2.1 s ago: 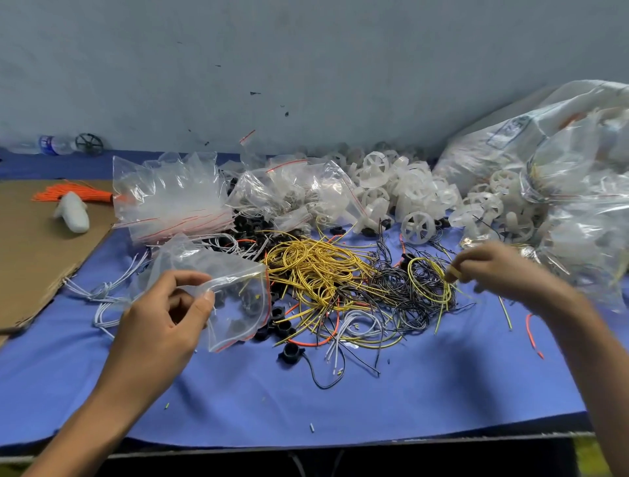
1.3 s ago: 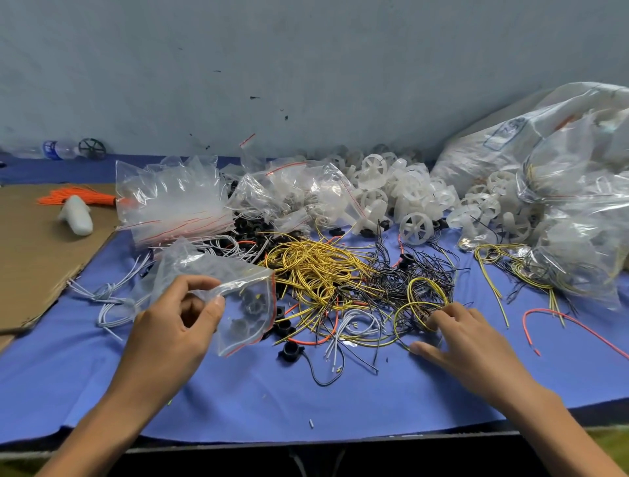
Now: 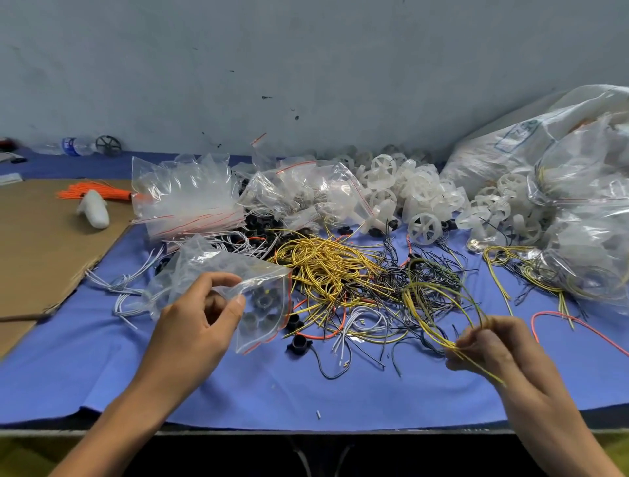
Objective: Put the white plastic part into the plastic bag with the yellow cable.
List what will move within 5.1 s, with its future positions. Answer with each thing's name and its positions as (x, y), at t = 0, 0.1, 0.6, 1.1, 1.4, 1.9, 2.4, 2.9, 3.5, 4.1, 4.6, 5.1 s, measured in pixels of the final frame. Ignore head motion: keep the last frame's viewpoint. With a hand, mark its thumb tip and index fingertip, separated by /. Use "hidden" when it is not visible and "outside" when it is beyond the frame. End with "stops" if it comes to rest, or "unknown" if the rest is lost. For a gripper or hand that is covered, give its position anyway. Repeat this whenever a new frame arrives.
clear zip bag with red seal: (226, 290) (225, 289) (214, 296) (231, 300) (249, 306) (248, 302) (246, 304) (253, 304) (252, 305) (250, 296) (237, 309) (236, 280)
coiled yellow cable: (442, 320) (420, 311) (268, 325) (199, 297) (212, 300) (222, 296) (220, 299) (222, 302) (223, 304) (266, 292) (192, 311) (231, 288)
coiled black cable: hidden hidden hidden hidden hidden hidden hidden (390, 279) (429, 221) (326, 282) (280, 286) (241, 289)
left hand: (243, 297)/(240, 286) (243, 297)/(242, 283) (258, 311)/(274, 293) (248, 293)/(263, 278) (251, 294)/(265, 278) (246, 285)/(263, 266) (247, 287)/(267, 271) (257, 289)/(276, 273) (258, 290)/(275, 273) (254, 272)/(268, 260) (285, 311)/(303, 289) (208, 244)/(223, 231)
right hand: (484, 338)/(469, 340) (467, 324)/(449, 328) (271, 318)/(262, 320) (272, 314)/(254, 311) (401, 263)/(406, 263) (427, 214)/(425, 217) (439, 212)/(435, 212) (369, 284)/(374, 270) (449, 207)/(430, 197) (368, 285)/(345, 276) (325, 281)/(342, 275) (365, 290)/(353, 283)

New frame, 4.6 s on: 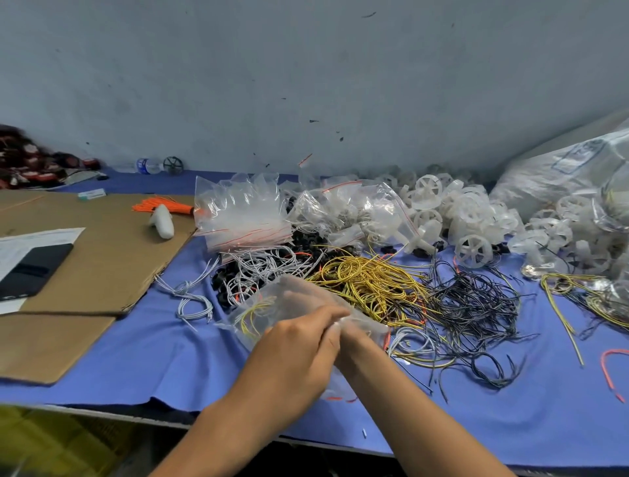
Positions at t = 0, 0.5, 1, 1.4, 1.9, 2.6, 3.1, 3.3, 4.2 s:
clear zip bag with red seal: (295, 320) (292, 292) (312, 307) (313, 307) (323, 301) (333, 285) (329, 292) (325, 297) (304, 300)
coiled yellow cable: (255, 318) (287, 300) (312, 309) (315, 305) (323, 299) (325, 287) (322, 296) (327, 294) hidden
coiled black cable: (334, 301) (297, 301) (314, 312) hidden hidden hidden hidden hidden hidden
black plastic cap: (347, 362) (347, 362) (344, 362) (391, 331) hidden hidden hidden hidden hidden
white plastic wheel-shaped part: (473, 251) (473, 251) (473, 251) (473, 251) (473, 251) (480, 242) (511, 238) (520, 250) (336, 288)
left hand: (340, 325)/(355, 305) (270, 258)/(283, 246) (293, 278)/(309, 267) (298, 277)/(311, 265) (302, 270)/(318, 257) (312, 261)/(319, 241) (312, 270)/(324, 251) (311, 270)/(321, 256) (301, 251)/(310, 237)
right hand: (377, 299)/(391, 294) (415, 311)/(403, 303) (345, 365)/(343, 356) (389, 331)/(387, 330) (400, 276)/(390, 265) (485, 231)/(487, 233) (517, 224)/(502, 218) (514, 232)/(492, 225) (346, 274)/(338, 279)

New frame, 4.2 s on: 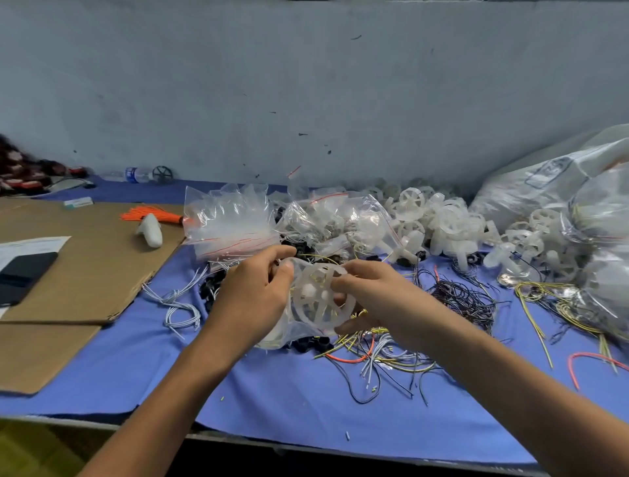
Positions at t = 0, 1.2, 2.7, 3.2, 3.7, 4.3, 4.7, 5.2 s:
clear zip bag with red seal: (290, 307) (247, 273) (253, 285) (263, 300) (255, 300) (257, 290) (300, 304) (321, 316)
coiled yellow cable: hidden (250, 318) hidden hidden hidden hidden hidden (323, 373)
white plastic wheel-shaped part: (320, 295) (247, 283) (243, 285) (253, 320) (248, 321) (248, 318) (314, 334) (322, 346)
small clear bag of metal parts: (364, 223) (364, 223) (361, 217) (384, 185) (269, 228) (261, 269) (300, 308) (322, 321)
left hand: (287, 260)/(296, 247) (216, 191)/(225, 198) (244, 241)/(250, 247) (264, 218)/(260, 228) (248, 212)/(258, 228) (258, 200)/(270, 209) (250, 259)/(259, 257) (275, 277)/(271, 277)
right hand: (329, 282)/(322, 287) (291, 216)/(283, 214) (382, 209)/(378, 215) (412, 103)/(401, 129) (260, 166)/(267, 195) (282, 234)/(286, 203) (324, 227)/(319, 232) (357, 237)/(342, 234)

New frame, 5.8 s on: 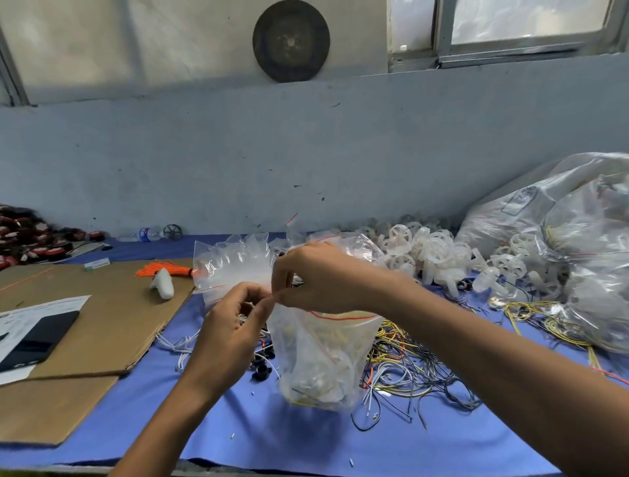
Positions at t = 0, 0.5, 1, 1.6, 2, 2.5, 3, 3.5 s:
clear zip bag with red seal: (322, 349) (319, 351) (317, 353) (310, 356) (310, 355) (311, 354) (309, 353) (309, 348)
small clear bag of metal parts: (319, 362) (318, 359) (315, 360) (311, 364) (310, 364) (309, 360) stops
left hand: (273, 298)/(275, 300) (267, 301)/(272, 302) (265, 302)/(268, 302) (255, 306)/(258, 309) (260, 307)/(262, 308) (274, 307)/(273, 308) (272, 310)/(272, 311) (283, 306)/(281, 308)
right hand: (273, 292)/(272, 289) (273, 299)/(276, 298) (265, 294)/(275, 296) (269, 296)/(276, 296) (275, 295)/(280, 296) (276, 297)/(283, 294) (297, 293)/(305, 297) (320, 293)/(323, 293)

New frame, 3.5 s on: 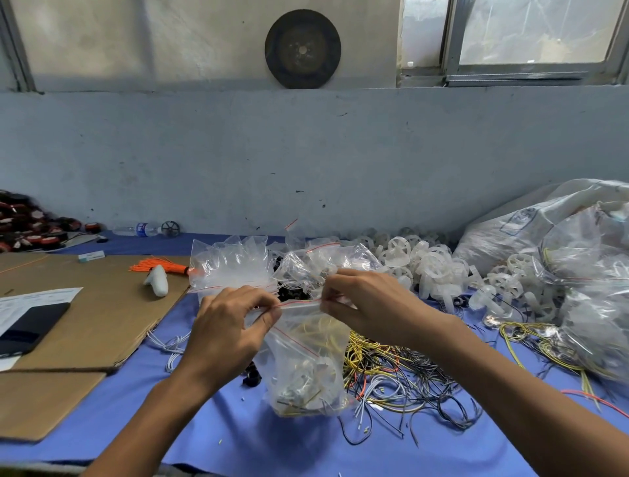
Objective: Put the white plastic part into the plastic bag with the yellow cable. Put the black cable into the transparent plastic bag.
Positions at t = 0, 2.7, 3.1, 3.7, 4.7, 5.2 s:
clear zip bag with red seal: hidden (236, 268) (237, 260) (301, 343) (284, 365) (281, 340)

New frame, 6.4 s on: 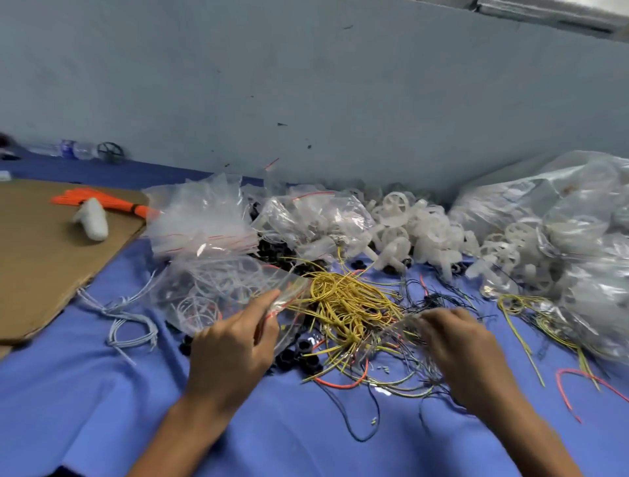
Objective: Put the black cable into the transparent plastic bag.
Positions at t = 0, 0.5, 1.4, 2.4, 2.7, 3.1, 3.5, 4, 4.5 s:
clear zip bag with red seal: (228, 300) (241, 292) (289, 277) (283, 294) (290, 298) (283, 295) (288, 298) stops
coiled white cable: (388, 339) (366, 333) hidden hidden hidden hidden hidden hidden hidden
coiled black cable: hidden hidden hidden (461, 266) (446, 256) (319, 300) (294, 289) (289, 294) (288, 300)
coiled yellow cable: hidden hidden hidden hidden hidden hidden hidden (342, 300) (380, 220)
left hand: (273, 315)/(278, 291) (296, 296)/(301, 270) (303, 268)/(315, 250) (272, 256)/(286, 244) (280, 264)/(292, 250) (307, 284)/(317, 265) (284, 270)/(296, 256) (267, 260)/(282, 246) (271, 260)/(284, 244)
right hand: (417, 325)/(416, 321) (381, 327)/(376, 317) (286, 295)/(270, 300) (481, 269)/(476, 249) (464, 275)/(454, 251) (327, 311)/(312, 296) (296, 324)/(281, 286) (335, 296)/(319, 289) (402, 223)/(397, 224)

